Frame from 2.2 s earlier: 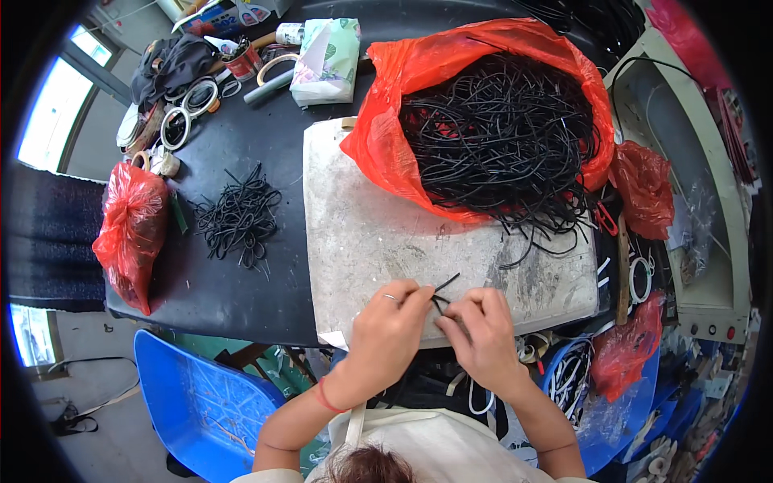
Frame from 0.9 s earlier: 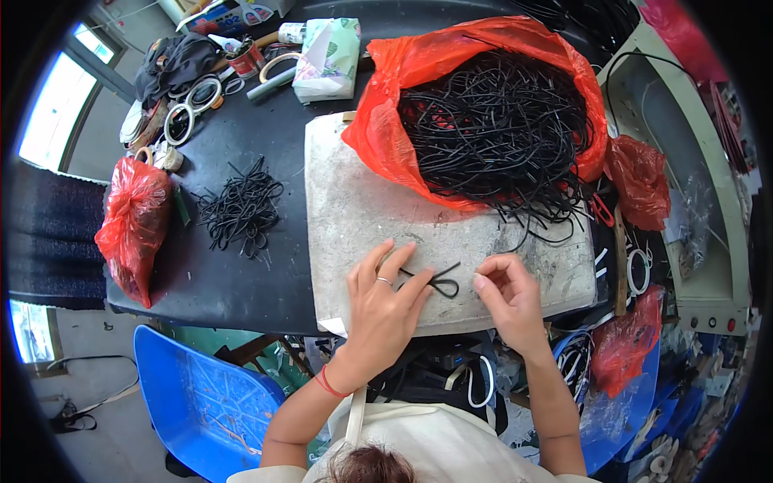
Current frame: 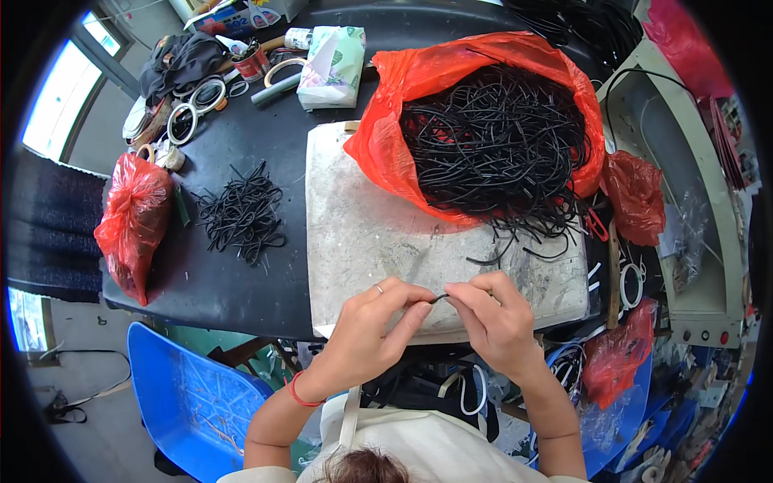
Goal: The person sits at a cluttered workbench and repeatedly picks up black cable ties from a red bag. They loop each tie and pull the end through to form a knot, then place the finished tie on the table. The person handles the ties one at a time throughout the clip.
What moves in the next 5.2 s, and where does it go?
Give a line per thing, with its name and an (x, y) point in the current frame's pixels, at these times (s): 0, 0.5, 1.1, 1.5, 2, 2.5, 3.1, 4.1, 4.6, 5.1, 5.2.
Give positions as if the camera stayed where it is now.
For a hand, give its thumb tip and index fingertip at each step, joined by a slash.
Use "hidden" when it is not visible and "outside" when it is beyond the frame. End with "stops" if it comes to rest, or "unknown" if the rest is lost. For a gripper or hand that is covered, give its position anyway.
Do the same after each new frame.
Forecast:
black cord tie: (438, 297) (434, 266) (404, 268) (410, 275) (388, 287) (401, 281) (405, 285) (419, 290) (392, 325) (425, 317) (429, 317)
left hand: (424, 310)/(427, 298) (398, 315)/(406, 310) (408, 289)/(410, 278) (411, 292)/(421, 277) (386, 278)/(393, 284) (402, 294)/(409, 300) (396, 303)/(403, 288) (402, 312)/(396, 297) (408, 327)/(390, 300) (424, 334)/(423, 314) (423, 331)/(423, 318)
right hand: (457, 302)/(455, 289) (486, 263)/(491, 250) (428, 288)/(430, 281) (428, 293)/(429, 288) (442, 303)/(437, 290) (445, 295)/(441, 282) (422, 319)/(411, 302) (406, 299)/(418, 289) (410, 305)/(415, 303) (426, 280)/(429, 288) (430, 274)/(432, 284)

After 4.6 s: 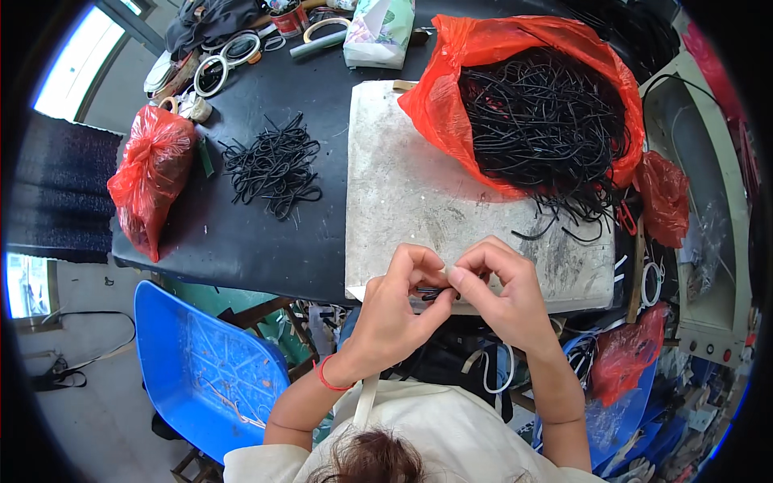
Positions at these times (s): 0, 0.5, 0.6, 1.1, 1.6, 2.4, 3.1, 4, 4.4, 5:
black cord tie: (435, 289) (471, 283) (474, 283) (477, 281) (499, 267) (473, 260) (482, 282) (485, 275) (477, 264) (470, 252)
left hand: (450, 292)/(436, 262) (467, 301)/(465, 281) (466, 298)/(464, 284) (477, 294)/(477, 293) (488, 286)/(488, 280) (463, 259)/(465, 268) (481, 277)/(490, 281) (475, 285)/(481, 276) (466, 279)/(468, 276) (452, 283)/(466, 267)
right hand: (458, 268)/(461, 268) (478, 243)/(477, 254) (480, 238)/(479, 249) (480, 265)/(486, 281) (502, 226)/(503, 253) (484, 286)/(474, 268) (497, 256)/(483, 254) (487, 251)/(496, 270) (478, 235)/(491, 258) (491, 276)/(493, 261)

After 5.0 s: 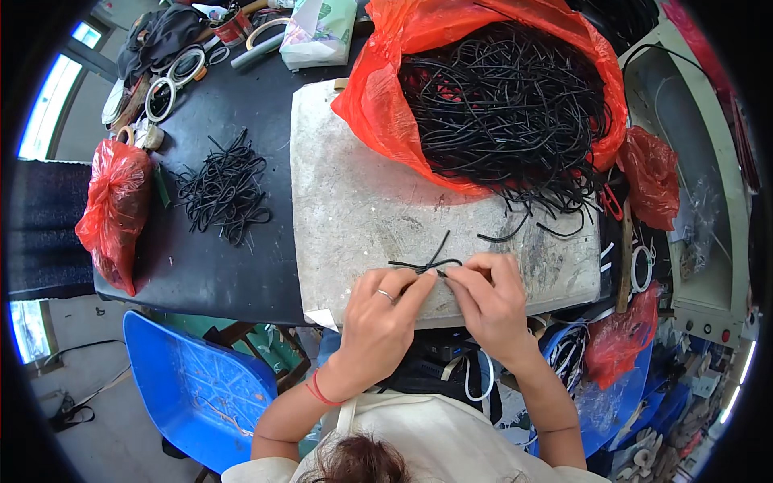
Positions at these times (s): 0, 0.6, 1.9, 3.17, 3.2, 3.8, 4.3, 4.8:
black cord tie: (429, 266) (428, 266) (425, 293) (421, 280) (420, 282) (273, 217) stops
black cord tie: (510, 235) (510, 235) (510, 235) (510, 235) (510, 235) (509, 230) (406, 292) (385, 307)
left hand: (414, 297)/(427, 279) (403, 310)/(403, 295) (414, 296)/(425, 290) (410, 290)/(414, 291) (409, 291)/(414, 293) (271, 225)/(254, 206) (412, 301)/(408, 281) (386, 309)/(391, 294)
right hand: (459, 283)/(458, 269) (453, 282)/(459, 274) (448, 274)/(432, 265) (426, 277)/(426, 283) (424, 277)/(426, 284) (512, 241)/(517, 234) (440, 278)/(441, 274) (439, 278)/(435, 275)

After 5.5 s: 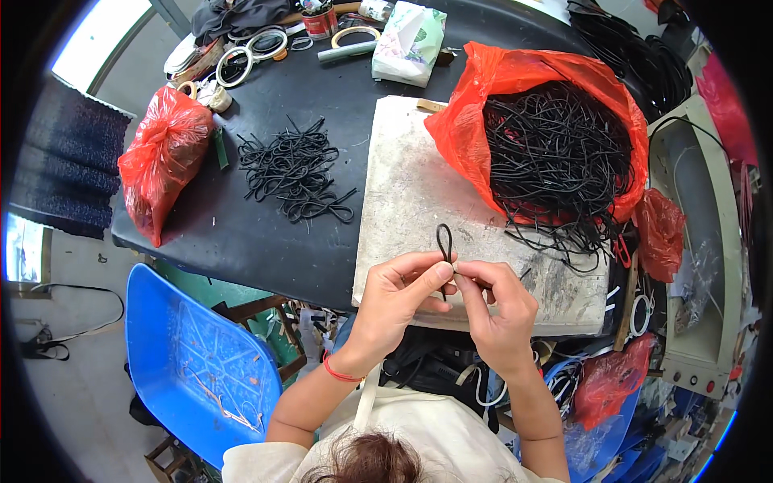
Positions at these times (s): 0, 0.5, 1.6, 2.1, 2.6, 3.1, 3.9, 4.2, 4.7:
black cord tie: (446, 248) (442, 263) (467, 277) (465, 270) (472, 269) (471, 297) (473, 299) (479, 297) (485, 302)
left hand: (445, 267)/(453, 263) (433, 259)/(442, 263) (446, 293)/(455, 283) (444, 280)/(450, 265) (451, 286)/(448, 270) (461, 312)/(460, 277) (474, 310)/(470, 305) stops
right hand: (465, 281)/(465, 262) (470, 278)/(469, 266) (478, 288)/(476, 276) (465, 298)/(456, 288) (462, 283)/(468, 282) (479, 265)/(477, 269) (478, 285)/(476, 282) (479, 284)/(478, 282) (483, 279)/(479, 288)

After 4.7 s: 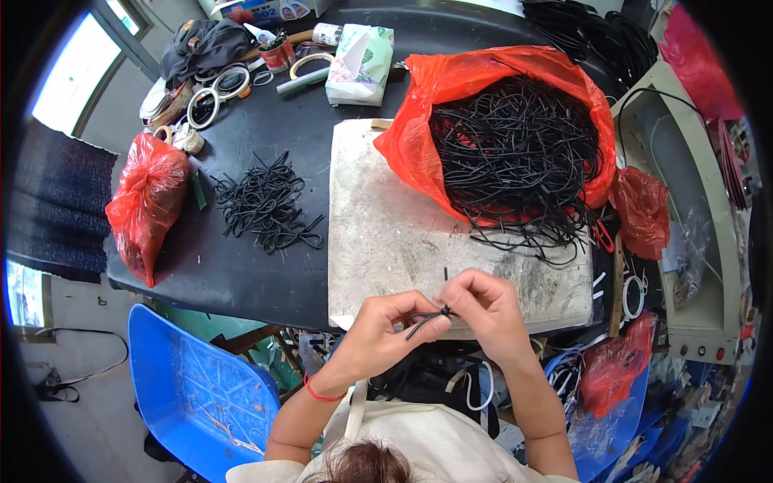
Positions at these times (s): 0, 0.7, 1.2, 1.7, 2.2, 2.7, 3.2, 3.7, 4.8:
black cord tie: (442, 312) (447, 278) (432, 284) (441, 281) (456, 284) (455, 281) (447, 295) (437, 297) (309, 229)
left hand: (442, 321)/(439, 318) (441, 293)/(448, 290) (421, 284)/(433, 305) (422, 296)/(418, 283) (428, 298)/(433, 288) (431, 296)/(430, 287) (431, 302)/(433, 294) (427, 298)/(433, 303) (443, 287)/(459, 269)
right hand: (445, 288)/(444, 297) (463, 252)/(461, 263) (442, 300)/(441, 292) (452, 280)/(466, 285) (468, 310)/(476, 301) (463, 294)/(475, 290) (461, 297)/(460, 289) (449, 311)/(446, 301) (489, 289)/(484, 277)

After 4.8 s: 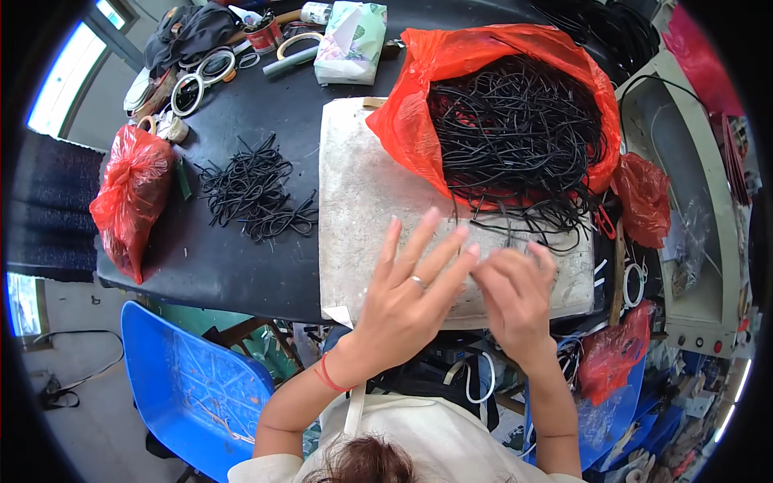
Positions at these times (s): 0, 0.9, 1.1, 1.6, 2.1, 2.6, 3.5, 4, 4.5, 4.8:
black cord tie: (507, 242) (469, 258) (452, 245) (421, 250) (439, 260) (440, 278) (443, 270) (448, 268) (463, 273) (453, 289)
left hand: (443, 275)/(461, 256) (439, 299)/(449, 298) (442, 285)/(453, 282) (420, 266)/(435, 260) (429, 272)/(438, 266) (436, 283)/(442, 288) (429, 285)/(437, 269) (433, 287)/(434, 265) (442, 293)/(444, 276) (438, 302)/(440, 282)
right hand: (491, 277)/(486, 265) (498, 248)/(508, 239) (479, 254)/(484, 242) (453, 285)/(445, 268) (452, 284)/(453, 273) (465, 295)/(456, 277) (459, 300)/(452, 284) (447, 289)/(455, 290) (447, 277)/(468, 263) (449, 281)/(455, 276)

